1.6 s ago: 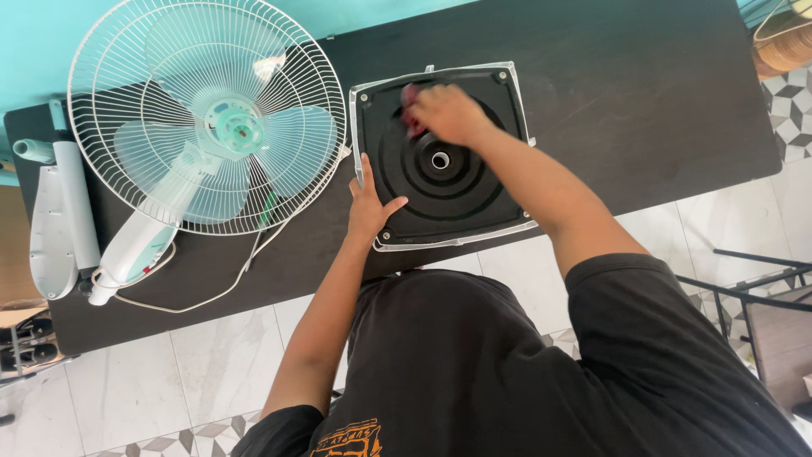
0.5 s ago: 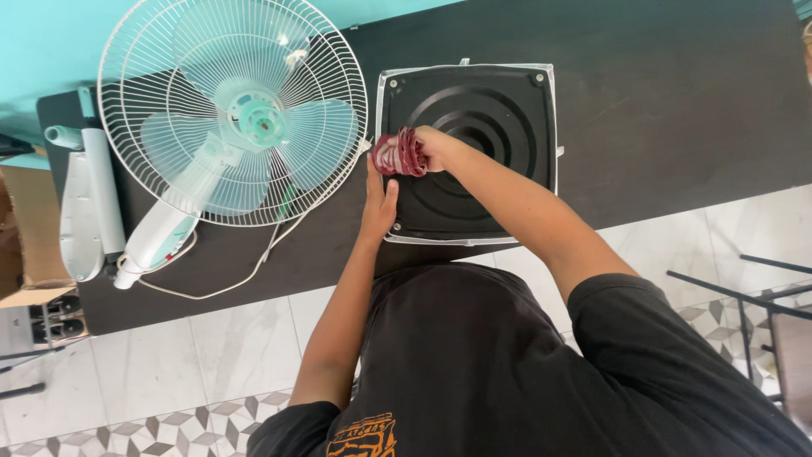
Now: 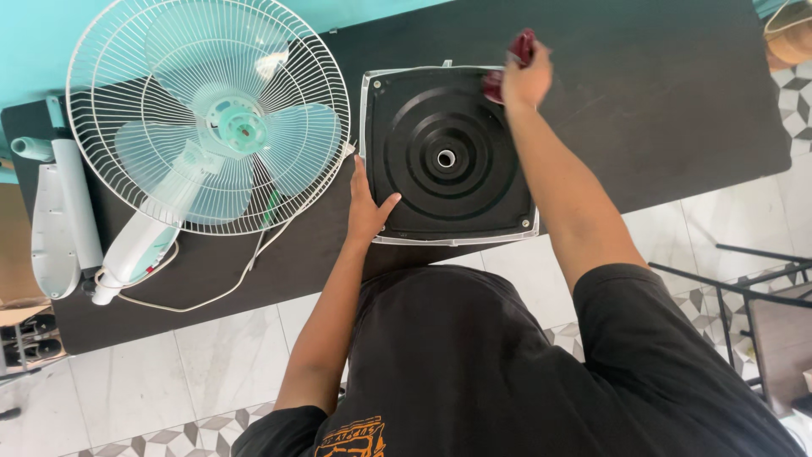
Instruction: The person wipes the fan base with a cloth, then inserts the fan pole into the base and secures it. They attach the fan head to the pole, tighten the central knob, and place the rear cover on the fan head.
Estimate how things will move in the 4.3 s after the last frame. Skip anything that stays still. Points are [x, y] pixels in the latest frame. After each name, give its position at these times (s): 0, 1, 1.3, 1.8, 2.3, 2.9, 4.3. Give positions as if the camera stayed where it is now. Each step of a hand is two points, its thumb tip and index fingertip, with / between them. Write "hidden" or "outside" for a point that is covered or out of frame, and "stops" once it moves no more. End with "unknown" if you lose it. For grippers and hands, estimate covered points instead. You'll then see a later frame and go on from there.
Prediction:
red patterned cloth: [509, 66] [451, 225] [477, 200] [508, 180] [563, 163] [565, 176] [565, 176]
square white fan base with black underside: [447, 156] [449, 161] [449, 163] [450, 162] [456, 158] [454, 160] [477, 90]
left hand: [399, 196]/[354, 157] [394, 208]/[354, 173] [401, 212]/[353, 176] [401, 209]/[355, 174] [407, 205]/[361, 172] [370, 126]/[367, 136] [343, 96]/[367, 81]
right hand: [511, 57]/[531, 40] [464, 227]/[453, 222] [485, 211]/[475, 193] [517, 200]/[503, 181] [556, 160]/[566, 140] [557, 77]/[546, 105] [590, 66]/[567, 69]

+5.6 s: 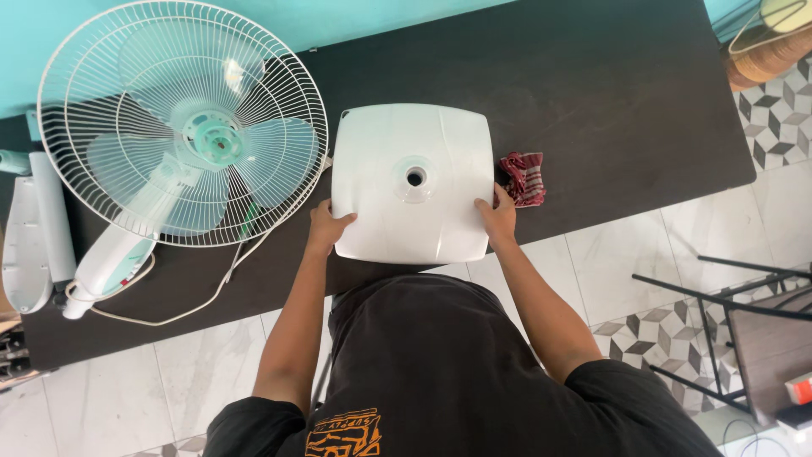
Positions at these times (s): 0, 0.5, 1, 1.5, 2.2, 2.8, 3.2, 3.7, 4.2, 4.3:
mint green locking collar: [13, 161] [13, 161] [13, 161] [13, 161] [13, 161] [13, 161] [13, 161] [20, 151] [31, 155] [29, 153]
left hand: [355, 215]/[331, 200] [354, 211]/[328, 192] [342, 234]/[328, 216] [321, 248]/[313, 232] [185, 267]/[190, 262] [90, 223]/[52, 213] [56, 185]/[4, 169] [76, 159]/[38, 161] [83, 168]/[54, 170] [82, 165]/[51, 167]
right hand: [476, 202]/[487, 184] [476, 194]/[492, 178] [441, 191]/[454, 160] [390, 222]/[388, 197] [268, 249]/[261, 235] [214, 263]/[209, 250] [215, 265]/[210, 252] [212, 269]/[209, 256] [203, 265]/[199, 253] [203, 265]/[199, 253]

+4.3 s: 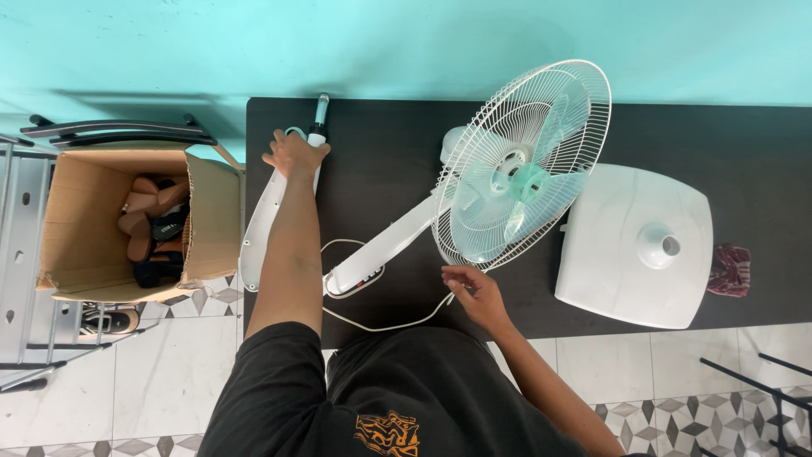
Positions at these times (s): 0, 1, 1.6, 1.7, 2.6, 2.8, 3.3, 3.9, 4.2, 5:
white fan pole with chrome tip: [315, 183] [336, 175] [405, 252] [442, 265] [657, 334] [676, 336] [691, 349] [688, 346] [678, 344] [678, 342]
mint green locking collar: [294, 132] [333, 115] [432, 200] [470, 222] [722, 320] [777, 335] [784, 330] [744, 336] [729, 334] [735, 333]
left hand: [327, 153]/[302, 147] [358, 146]/[336, 127] [418, 218]/[411, 199] [447, 240]/[444, 217] [660, 320]/[645, 294] [681, 318]/[671, 293] [701, 353]/[697, 317] [703, 353]/[691, 317] [695, 353]/[672, 313] [694, 351]/[663, 318]
right hand: [450, 282]/[445, 270] [450, 284]/[444, 271] [478, 281]/[470, 265] [495, 284]/[487, 268] [717, 323]/[703, 296] [764, 347]/[757, 299] [751, 340]/[769, 305] [730, 350]/[727, 306] [714, 348]/[713, 310] [735, 356]/[696, 297]

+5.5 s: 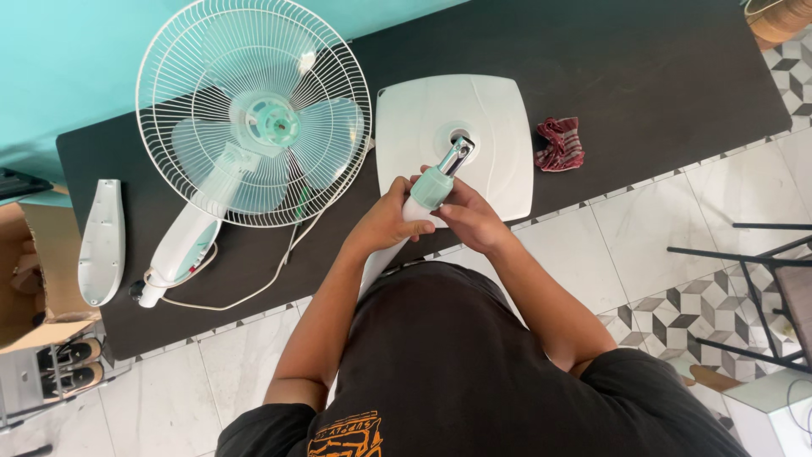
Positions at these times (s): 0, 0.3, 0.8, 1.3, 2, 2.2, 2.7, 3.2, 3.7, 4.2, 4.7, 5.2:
left hand: [436, 228]/[419, 192] [444, 228]/[428, 195] [433, 232]/[428, 202] [417, 218]/[431, 209] [416, 211]/[429, 210] [419, 215]/[432, 210] [414, 212]/[427, 205] [410, 212]/[424, 211] [417, 224]/[428, 214] [416, 226]/[428, 216] [412, 225]/[424, 211] [411, 224]/[422, 211]
right hand: [447, 209]/[428, 172] [455, 198]/[442, 163] [443, 203]/[438, 164] [462, 207]/[426, 159] [447, 193]/[435, 154] [433, 197]/[420, 153] [440, 194]/[434, 151] [457, 199]/[430, 166] [436, 206]/[425, 164] [430, 208]/[424, 166] [427, 203]/[418, 165] [422, 207]/[420, 167]

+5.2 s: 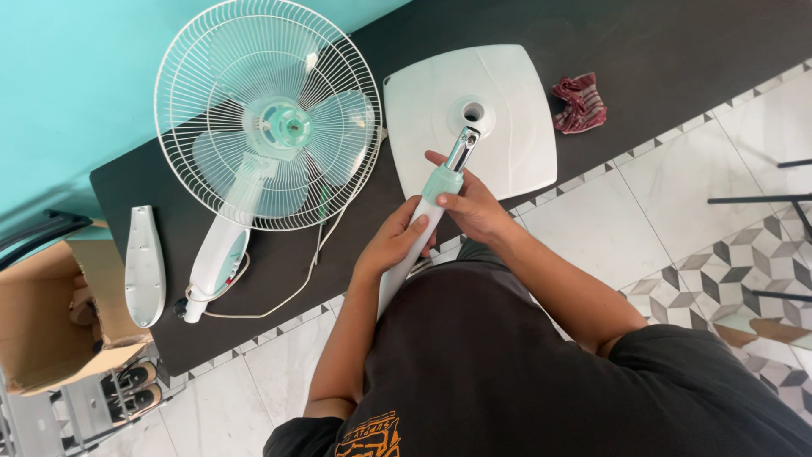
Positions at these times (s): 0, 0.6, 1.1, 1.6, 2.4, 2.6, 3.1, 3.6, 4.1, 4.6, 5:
white fan pole with chrome tip: [420, 225] [426, 227] [425, 222] [426, 222] [434, 227] [437, 229] [434, 230] [431, 228] [435, 232] [432, 228] [427, 230]
mint green locking collar: [443, 187] [450, 188] [449, 180] [450, 181] [459, 187] [463, 189] [459, 189] [454, 188] [458, 192] [462, 188] [454, 190]
left hand: [427, 216]/[437, 201] [435, 217]/[445, 203] [434, 210]/[446, 199] [435, 210]/[446, 195] [442, 216]/[450, 197] [445, 216]/[453, 199] [440, 216]/[449, 197] [437, 213]/[450, 200] [442, 215]/[450, 199] [447, 218]/[447, 199] [437, 216]/[444, 197]
right hand: [437, 198]/[429, 158] [448, 198]/[436, 158] [459, 191]/[440, 162] [467, 191]/[438, 159] [465, 197]/[451, 163] [465, 196]/[452, 157] [465, 198]/[455, 168] [465, 201]/[442, 160] [457, 191]/[447, 170] [461, 195]/[460, 167] [466, 206]/[444, 164]

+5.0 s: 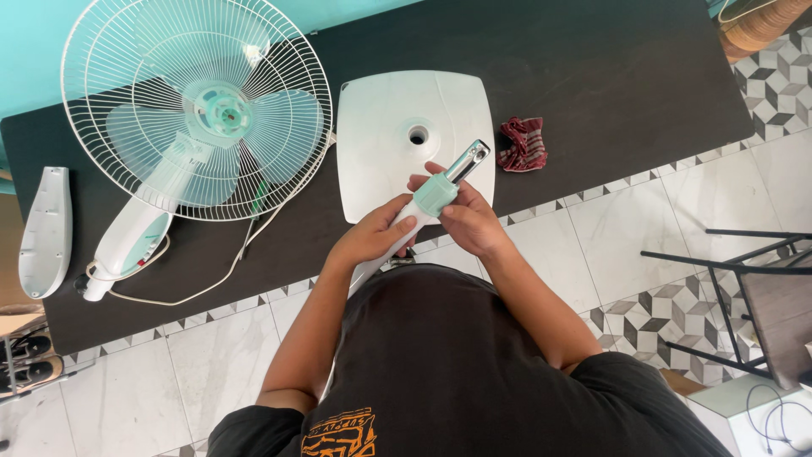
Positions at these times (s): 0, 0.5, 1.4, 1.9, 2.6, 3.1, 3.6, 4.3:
white fan pole with chrome tip: [402, 230] [413, 233] [403, 235] [408, 238] [411, 230] [409, 233] [416, 222] [418, 217]
left hand: [415, 217]/[423, 201] [425, 223]/[432, 205] [410, 222]/[421, 207] [417, 223]/[431, 208] [424, 221]/[434, 202] [420, 222]/[433, 205] [430, 215]/[434, 199] [436, 214]/[433, 190]
right hand: [446, 211]/[429, 168] [443, 206]/[429, 187] [446, 214]/[418, 172] [440, 208]/[441, 182] [453, 207]/[437, 179] [456, 219]/[430, 178] [449, 200]/[440, 174] [451, 194]/[443, 159]

